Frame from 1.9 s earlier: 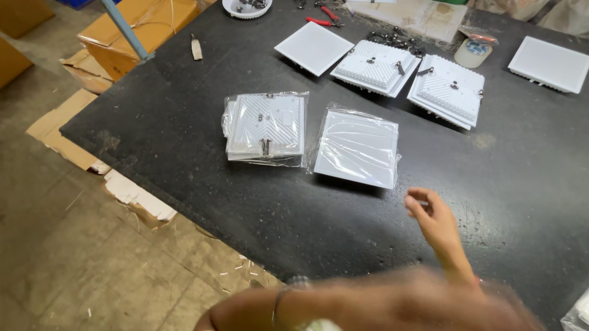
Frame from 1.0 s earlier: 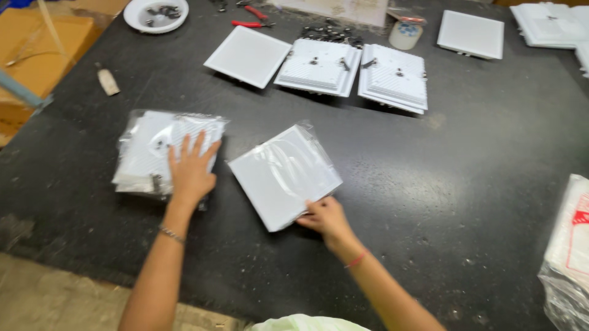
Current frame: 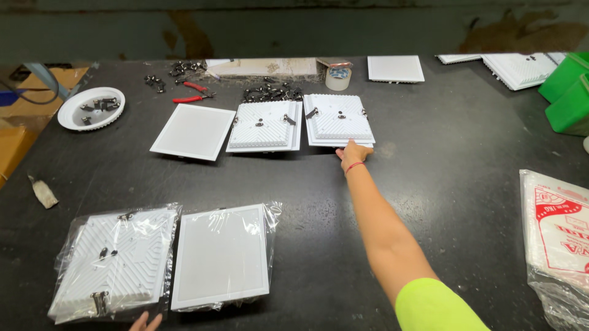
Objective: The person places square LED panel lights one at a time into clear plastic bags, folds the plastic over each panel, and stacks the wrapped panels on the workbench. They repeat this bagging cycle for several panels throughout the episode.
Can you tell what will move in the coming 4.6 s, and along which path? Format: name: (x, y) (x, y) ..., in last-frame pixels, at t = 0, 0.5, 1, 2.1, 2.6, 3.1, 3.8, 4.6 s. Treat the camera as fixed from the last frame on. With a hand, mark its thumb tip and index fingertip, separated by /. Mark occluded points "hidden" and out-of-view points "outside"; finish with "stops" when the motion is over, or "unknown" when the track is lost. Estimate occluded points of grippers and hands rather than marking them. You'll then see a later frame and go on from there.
square white LED panel: (338, 118) (352, 152) (381, 260) (466, 230) (477, 229) stops
square white LED panel: (338, 127) (348, 161) (357, 264) (382, 275) stops
red-printed pack of plastic bags: (560, 234) (560, 234) (560, 234) (560, 234) (560, 234) (576, 240) stops
left hand: (177, 323)/(167, 298) (231, 328)/(224, 304) outside/(319, 301) (327, 308)/(311, 287) outside outside (577, 316)/outside (578, 305)/outside
right hand: (351, 134)/(364, 139) (368, 171)/(369, 169) (421, 299)/(415, 289) (482, 290)/(476, 276) (585, 311)/(579, 292) outside outside outside

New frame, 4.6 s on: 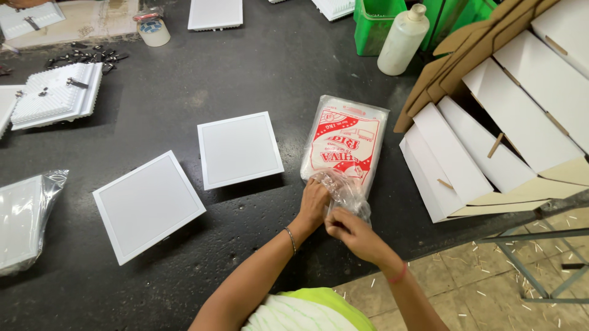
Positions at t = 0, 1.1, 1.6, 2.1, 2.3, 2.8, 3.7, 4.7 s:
clear plastic bag: (345, 198) (484, 303) (385, 294) (223, 258) (177, 264) (116, 270) (92, 283) outside
left hand: (336, 196)/(344, 184) (340, 192)/(344, 176) (305, 208)/(316, 193) (133, 184)/(158, 178) (119, 206)/(119, 191) (8, 283)/outside outside outside
right hand: (331, 228)/(334, 227) outside (379, 185)/(384, 185) (154, 179)/(157, 175) (111, 201)/(113, 183) (151, 181)/(138, 172) (132, 188)/(131, 196) outside

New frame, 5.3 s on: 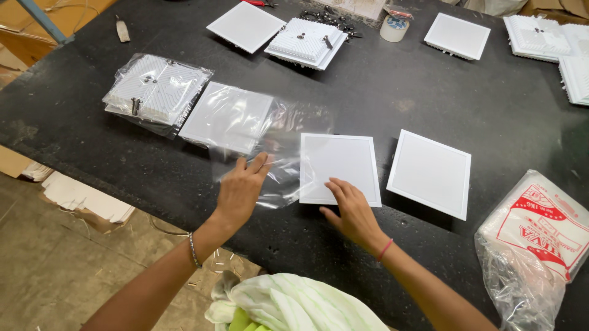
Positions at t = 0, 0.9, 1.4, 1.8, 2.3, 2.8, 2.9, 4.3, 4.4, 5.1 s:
square white LED panel: (339, 169) (379, 142) (376, 221) (359, 234) (336, 231) (307, 226) (304, 222) (348, 223) (345, 222) (322, 222)
clear plastic bag: (271, 152) (217, 143) (270, 183) (270, 199) (256, 205) (250, 199) (259, 198) (296, 181) (296, 186) (273, 178)
left hand: (253, 179)/(267, 159) (248, 160)/(262, 130) (301, 210)/(311, 193) (297, 234)/(313, 192) (286, 245)/(304, 204) (296, 227)/(310, 197) (298, 229)/(316, 198) (329, 228)/(363, 208) (329, 233)/(366, 210) (307, 224)/(344, 203)
right hand: (324, 209)/(328, 182) (421, 125)/(414, 127) (427, 216)/(414, 213) (407, 228)/(397, 226) (384, 227)/(374, 226) (350, 226)/(342, 225) (347, 224)/(339, 223) (390, 244)/(382, 236) (387, 243)/(379, 235) (359, 238)/(353, 229)

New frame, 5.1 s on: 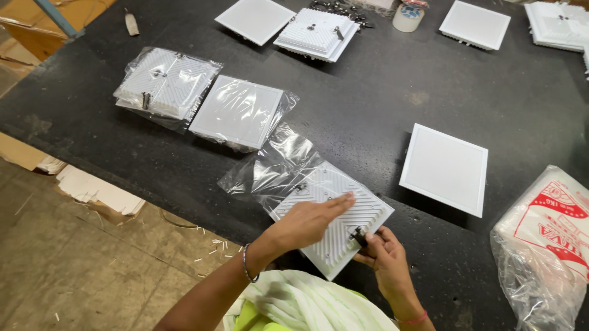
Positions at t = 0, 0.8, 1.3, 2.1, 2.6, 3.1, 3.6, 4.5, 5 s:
square white LED panel: (332, 218) (351, 193) (335, 154) (363, 153) (342, 238) (342, 247) (341, 252) (348, 253) (348, 250)
clear plastic bag: (283, 175) (337, 165) (339, 168) (359, 160) (347, 218) (342, 233) (342, 242) (349, 246) (347, 245)
left hand: (318, 221)/(355, 200) (329, 221)/(340, 211) (300, 210)/(303, 185) (325, 160)/(324, 160) (328, 184)/(323, 182) (346, 188)/(342, 179) (355, 205)/(359, 198) (366, 216)/(369, 210) (399, 229)/(405, 204)
right hand: (370, 235)/(364, 226) (377, 219)/(375, 214) (356, 175)/(354, 170) (453, 188)/(440, 178) (383, 198)/(365, 198) (358, 216)/(353, 206) (363, 216)/(354, 210) (363, 213)/(359, 216) (369, 225)/(359, 214)

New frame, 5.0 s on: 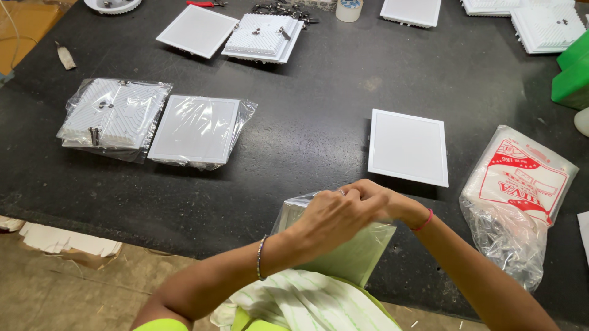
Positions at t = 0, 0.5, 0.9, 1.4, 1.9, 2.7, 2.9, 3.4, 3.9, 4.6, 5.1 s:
square white LED panel: (333, 244) (326, 245) (331, 246) (340, 244) (222, 115) (194, 125) stops
clear plastic bag: (331, 239) (325, 241) (329, 242) (337, 240) (222, 115) (194, 125) stops
clear plastic bag: hidden hidden hidden hidden hidden hidden hidden (490, 252) (420, 232) (330, 196) (304, 195)
left hand: (373, 215)/(375, 188) (328, 206)/(335, 203) (318, 222)/(325, 209) (328, 230)/(321, 205) (170, 200)/(154, 173) (209, 214)/(204, 187) (262, 221)/(264, 190) (439, 286)/(460, 230) (414, 158)/(417, 150) (293, 121)/(295, 117) (241, 127)/(251, 129)
right hand: (348, 215)/(336, 207) (335, 203)/(329, 206) (339, 207)/(329, 203) (335, 216)/(330, 207) (244, 142)/(213, 113) (236, 195)/(236, 176) (353, 226)/(355, 215) (475, 274)/(474, 259) (481, 178)/(478, 168) (378, 137)/(378, 133) (346, 129)/(340, 133)

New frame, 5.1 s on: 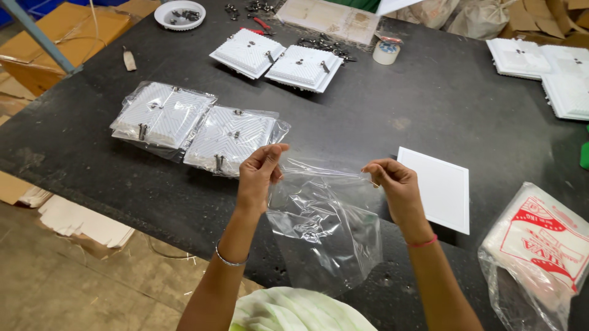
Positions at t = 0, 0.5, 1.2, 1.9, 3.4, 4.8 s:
square white LED panel: (434, 188) (434, 188) (434, 188) (434, 188) (418, 220) (332, 228)
clear plastic bag: (324, 225) (322, 213) (337, 131) (313, 173) (287, 191) (270, 208)
left hand: (276, 151)/(284, 153) (286, 147)/(271, 161) (283, 150)/(308, 122) (288, 202)/(298, 176) (325, 238)/(335, 190) (328, 211)/(328, 191)
right hand: (373, 168)/(366, 171) (358, 161)/(361, 165) (384, 144)/(369, 127) (476, 231)/(471, 201) (468, 203)/(456, 203) (371, 211)/(361, 217)

